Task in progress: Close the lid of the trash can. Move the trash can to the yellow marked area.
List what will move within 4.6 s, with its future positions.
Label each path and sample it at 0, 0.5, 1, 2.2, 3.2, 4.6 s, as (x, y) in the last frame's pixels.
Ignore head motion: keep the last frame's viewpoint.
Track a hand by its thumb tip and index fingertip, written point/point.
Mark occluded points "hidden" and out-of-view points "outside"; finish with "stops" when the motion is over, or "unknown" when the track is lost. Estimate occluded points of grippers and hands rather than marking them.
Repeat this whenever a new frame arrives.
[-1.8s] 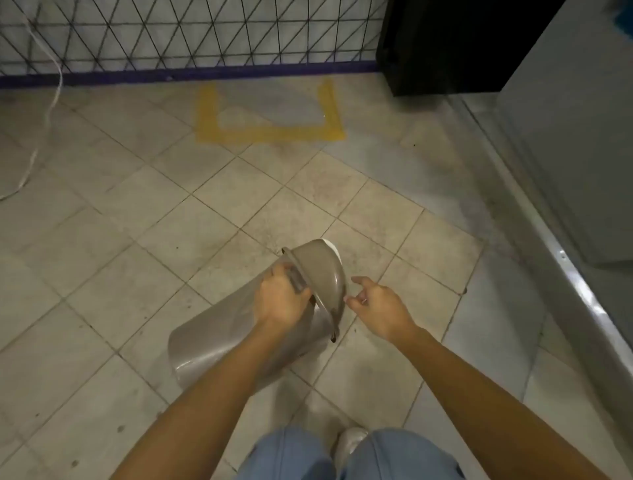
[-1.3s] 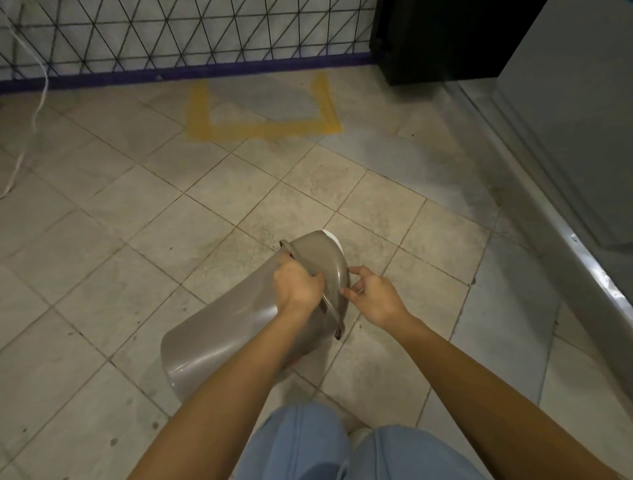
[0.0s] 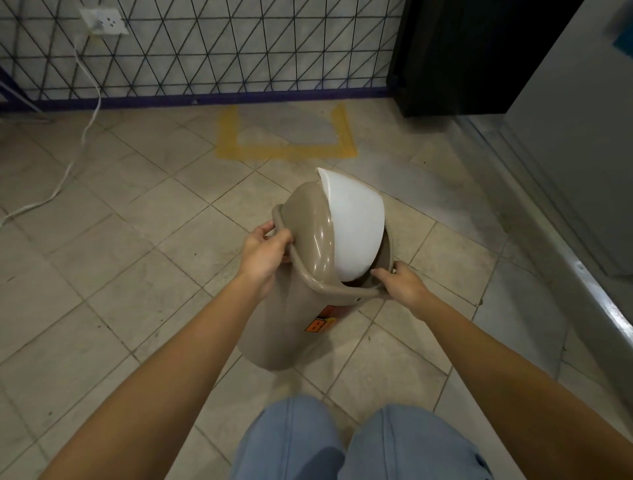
beige trash can with white swing lid: (315, 265) (320, 263) (313, 259) (311, 235) (298, 167) (283, 124)
left hand: (292, 237)/(279, 223) (266, 249)/(273, 235) (253, 260)/(260, 237) (293, 285)/(255, 217) (282, 208)/(247, 162) (268, 150)/(239, 129)
right hand: (371, 267)/(384, 266) (357, 276)/(378, 259) (337, 294)/(370, 261) (329, 283)/(362, 209) (316, 207)/(343, 151) (300, 152)/(325, 118)

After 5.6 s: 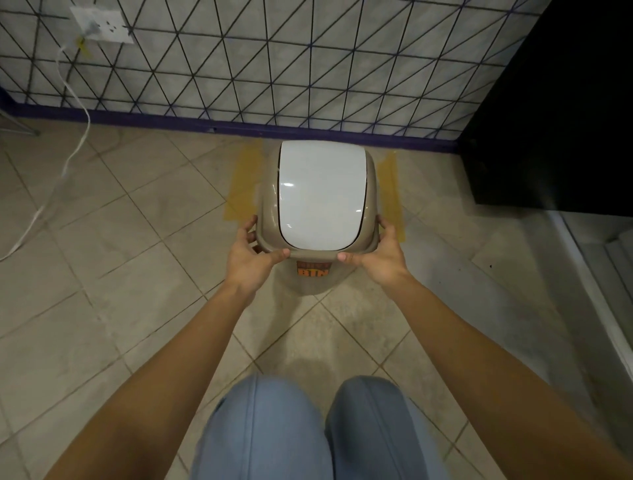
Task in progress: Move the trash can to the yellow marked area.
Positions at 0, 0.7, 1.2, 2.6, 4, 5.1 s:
beige trash can with white swing lid: (318, 212) (320, 176) (318, 162) (324, 98) (329, 85) (327, 81)
left hand: (289, 250)/(256, 214) (291, 207)/(263, 177) (291, 190)/(263, 162) (302, 122)/(286, 89) (307, 104)/(290, 81) (304, 100)/(291, 69)
right hand: (335, 256)/(376, 215) (336, 216)/(375, 185) (336, 199)/(372, 171) (340, 130)/(368, 87) (345, 112)/(369, 82) (341, 109)/(366, 69)

